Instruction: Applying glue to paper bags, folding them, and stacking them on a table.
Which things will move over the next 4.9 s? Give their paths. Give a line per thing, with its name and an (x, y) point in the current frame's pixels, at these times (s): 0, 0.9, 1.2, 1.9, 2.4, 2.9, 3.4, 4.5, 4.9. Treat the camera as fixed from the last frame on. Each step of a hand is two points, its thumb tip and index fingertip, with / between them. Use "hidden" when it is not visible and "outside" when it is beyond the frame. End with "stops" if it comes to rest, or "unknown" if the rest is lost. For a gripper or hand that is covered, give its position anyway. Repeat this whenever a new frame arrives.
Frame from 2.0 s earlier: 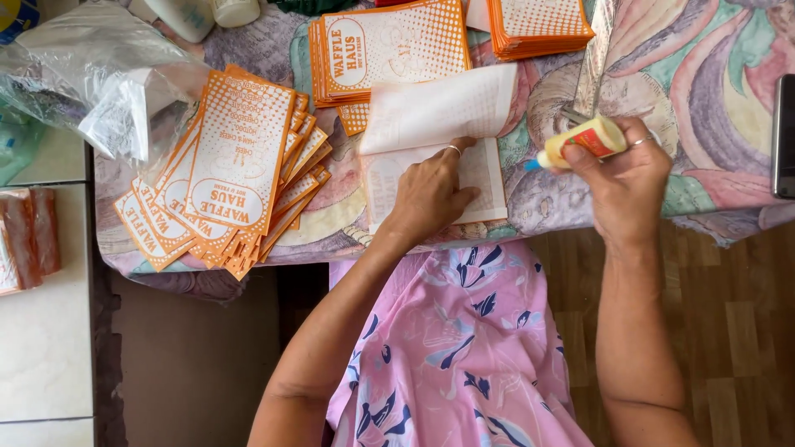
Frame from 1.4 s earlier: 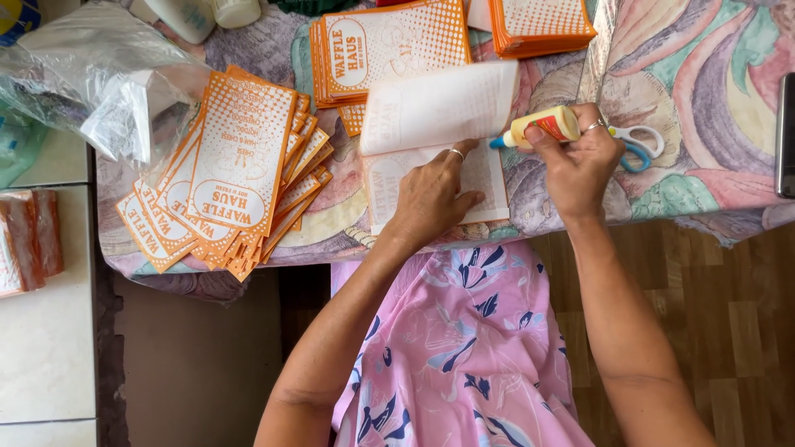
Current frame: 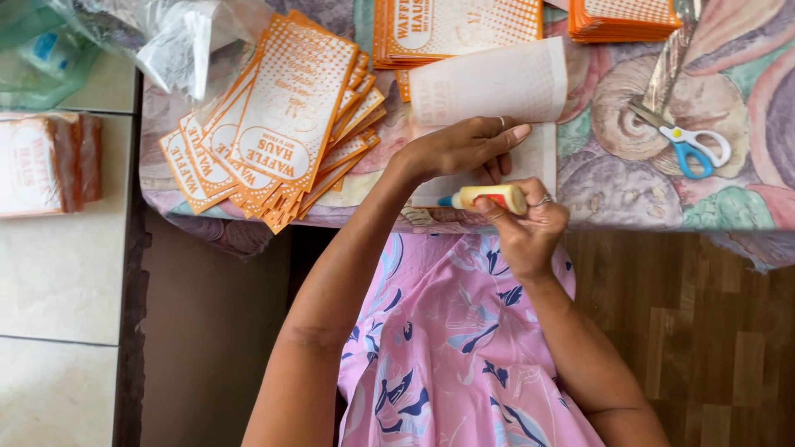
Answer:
glue bottle with blue tip: (489, 199) (641, 152) (654, 149) stops
orange and white paper bag: (487, 124) (491, 151) (490, 159) (483, 161) (481, 163) (485, 163) (486, 163) (472, 27) (472, 27)
orange and white paper bag: (293, 103) (293, 103) (293, 103) (293, 103) (293, 103) (293, 103) (293, 103) (506, 161) (510, 156)
left hand: (520, 133)/(524, 136) (541, 133)/(514, 64) (481, 219)/(482, 191) (448, 206)/(454, 200) (461, 214)/(453, 203) (501, 167)/(505, 144) (522, 223)/(500, 138) (489, 192)/(489, 198) (492, 193)/(481, 192)
right hand: (481, 198)/(500, 199) (649, 150)/(681, 120) (595, 193)/(591, 192) (549, 199)/(542, 200) (552, 211)/(548, 138) (549, 205)/(547, 124) (512, 82)/(513, 33) (538, 204)/(555, 166) (578, 211)/(596, 188)

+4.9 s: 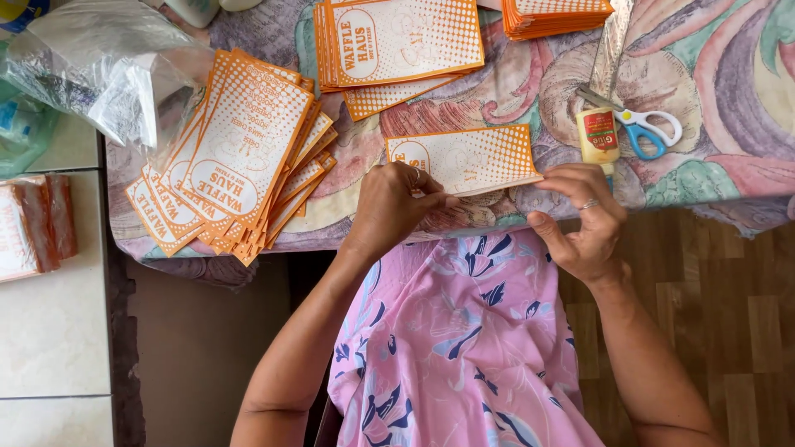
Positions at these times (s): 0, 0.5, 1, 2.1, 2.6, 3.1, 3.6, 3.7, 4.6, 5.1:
glue bottle with blue tip: (599, 140) (599, 140) (597, 142) (579, 130) (586, 188) (472, 214) (562, 178) (584, 171) stops
orange and white paper bag: (461, 161) (457, 172) (458, 174) (460, 166) (458, 169) (459, 153) (457, 178) stops
left hand: (446, 201)/(436, 201) (456, 187)/(443, 183) (504, 185)/(498, 159) (515, 202)/(502, 131) (508, 196)/(494, 145) (498, 137)/(501, 143) (510, 179)/(509, 167) (520, 226)/(517, 200) (421, 219)/(427, 215) (497, 202)/(498, 164)
right hand: (525, 209)/(541, 185) (519, 199)/(507, 188) (589, 167)/(619, 117) (569, 126)/(590, 127) (577, 184)/(600, 185) (474, 209)/(493, 207) (573, 165)/(599, 149) (599, 153)/(628, 132) (520, 203)/(517, 201) (522, 206)/(515, 132)

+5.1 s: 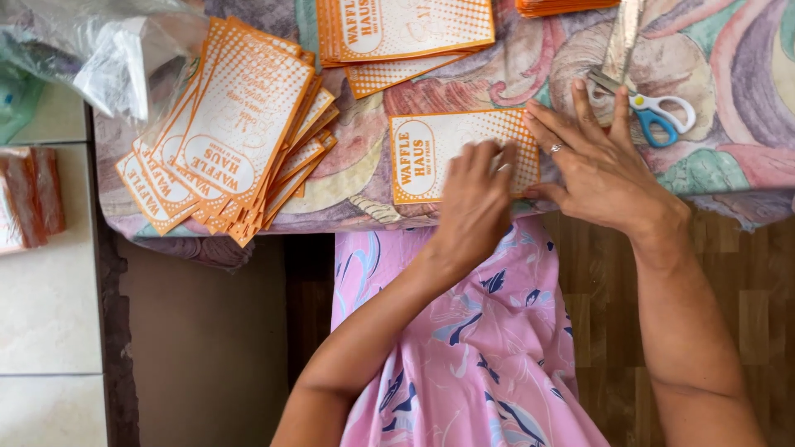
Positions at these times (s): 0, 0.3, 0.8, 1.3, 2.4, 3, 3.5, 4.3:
glue bottle with blue tip: (604, 151) (604, 151) (604, 151) (604, 151) (604, 151) (600, 156) (587, 131) (592, 141)
orange and white paper bag: (465, 155) (465, 154) (464, 157) (459, 122) (415, 24) stops
orange and white paper bag: (246, 117) (246, 117) (246, 117) (262, 106) (467, 159) (470, 157) (462, 160) (461, 155)
left hand: (504, 186)/(507, 146) (482, 153)/(481, 110) (505, 220)/(482, 140) (250, 105)/(208, 78) (460, 152)/(459, 148) (499, 170)/(491, 134) (518, 171)/(501, 129) (516, 171)/(496, 131)
right hand: (529, 191)/(526, 113) (529, 194)/(524, 114) (470, 73)/(466, 28) (490, 144)/(486, 147) (527, 175)/(507, 164) (596, 157)/(619, 123) (574, 130)/(602, 124) (577, 139)/(603, 142)

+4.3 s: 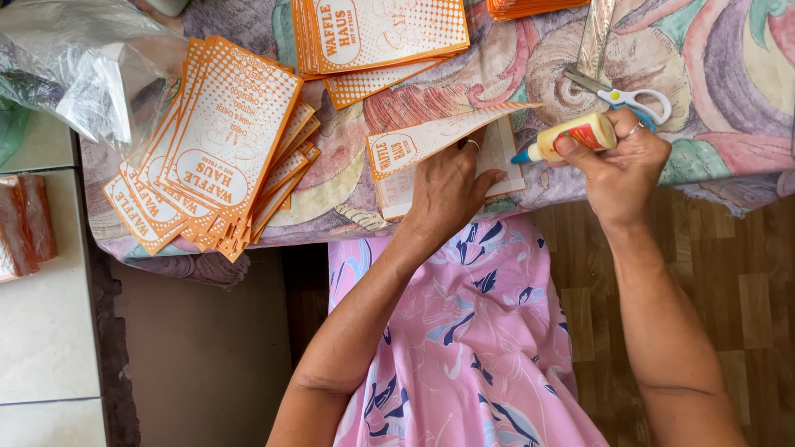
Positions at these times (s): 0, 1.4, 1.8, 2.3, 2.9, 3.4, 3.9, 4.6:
glue bottle with blue tip: (570, 139) (511, 168) (572, 141) (579, 142) stops
left hand: (500, 172)/(478, 133) (474, 141)/(472, 161) (465, 242)/(467, 237) (405, 214)/(410, 208) (406, 213)/(409, 207) (403, 213)/(407, 205) (438, 203)/(428, 192) (388, 178)/(367, 137)
right hand: (557, 137)/(582, 138) (505, 167)/(533, 157) (569, 137)/(581, 106) (507, 187)/(500, 191) (505, 189)/(501, 187) (517, 177)/(502, 178) (524, 190)/(494, 116) (519, 193)/(494, 110)

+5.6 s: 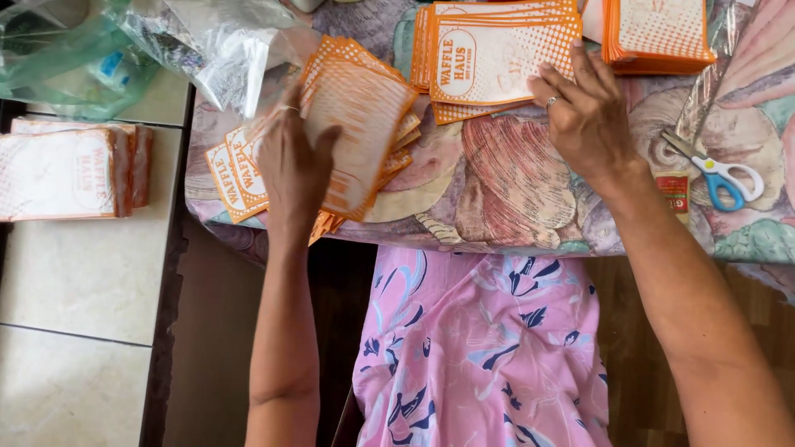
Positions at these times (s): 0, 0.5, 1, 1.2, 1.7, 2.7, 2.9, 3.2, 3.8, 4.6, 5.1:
glue bottle with blue tip: (676, 196) (676, 196) (676, 196) (676, 196) (676, 196) (675, 152) (673, 159) (665, 214) (665, 230) (517, 216) (694, 207)
orange and white paper bag: (352, 134) (554, 174) (566, 193) (572, 192) (559, 174) (554, 147) (551, 148) (550, 151) (549, 170) (561, 154) (554, 187)
left hand: (339, 129)/(301, 85) (529, 209)/(531, 195) (537, 216)/(522, 214) (546, 197)/(530, 198) (571, 216)/(595, 190) (584, 203)/(591, 146) (583, 202)/(590, 146) (583, 203)/(586, 147) (586, 203)/(591, 150) (606, 153)/(568, 194) (592, 213)/(578, 219)
right hand: (542, 88)/(533, 81) (593, 188)/(581, 195) (638, 241)/(669, 235) (620, 234)/(609, 221) (672, 214)/(696, 183) (666, 145)/(688, 153) (662, 151)/(687, 163) (656, 205)/(680, 215) (658, 222)/(684, 235) (512, 217)/(529, 218) (696, 189)/(727, 173)

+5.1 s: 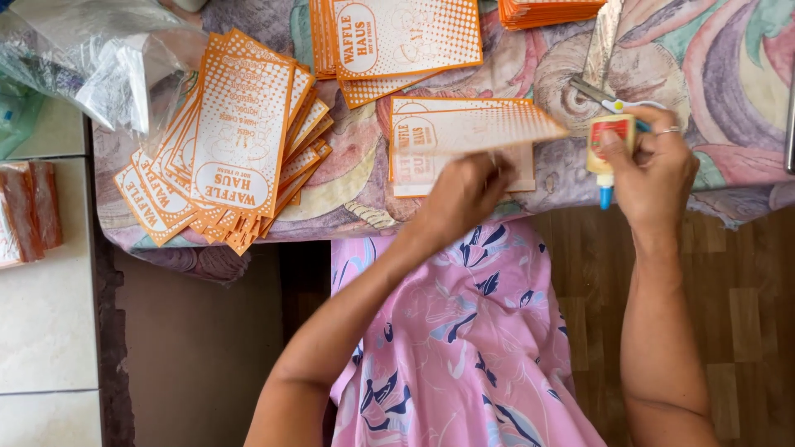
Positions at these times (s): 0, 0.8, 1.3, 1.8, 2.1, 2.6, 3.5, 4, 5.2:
orange and white paper bag: (466, 151) (465, 149) (465, 148) (466, 146) (485, 157) (514, 250) (466, 151) (459, 153) (468, 163)
left hand: (512, 172)/(501, 180) (430, 188)/(432, 178) (433, 188)/(431, 168) (440, 193)/(429, 162) (443, 183)/(442, 175) (445, 218)/(446, 211) (481, 224)/(486, 204) (499, 220)/(502, 190) (487, 223)/(493, 139)
right hand: (609, 131)/(634, 111) (527, 182)/(517, 183) (523, 183)/(516, 179) (527, 179)/(516, 177) (570, 169)/(555, 171) (609, 211)/(612, 206) (517, 194)/(505, 197) (546, 138)/(543, 104) (512, 164)/(528, 111)

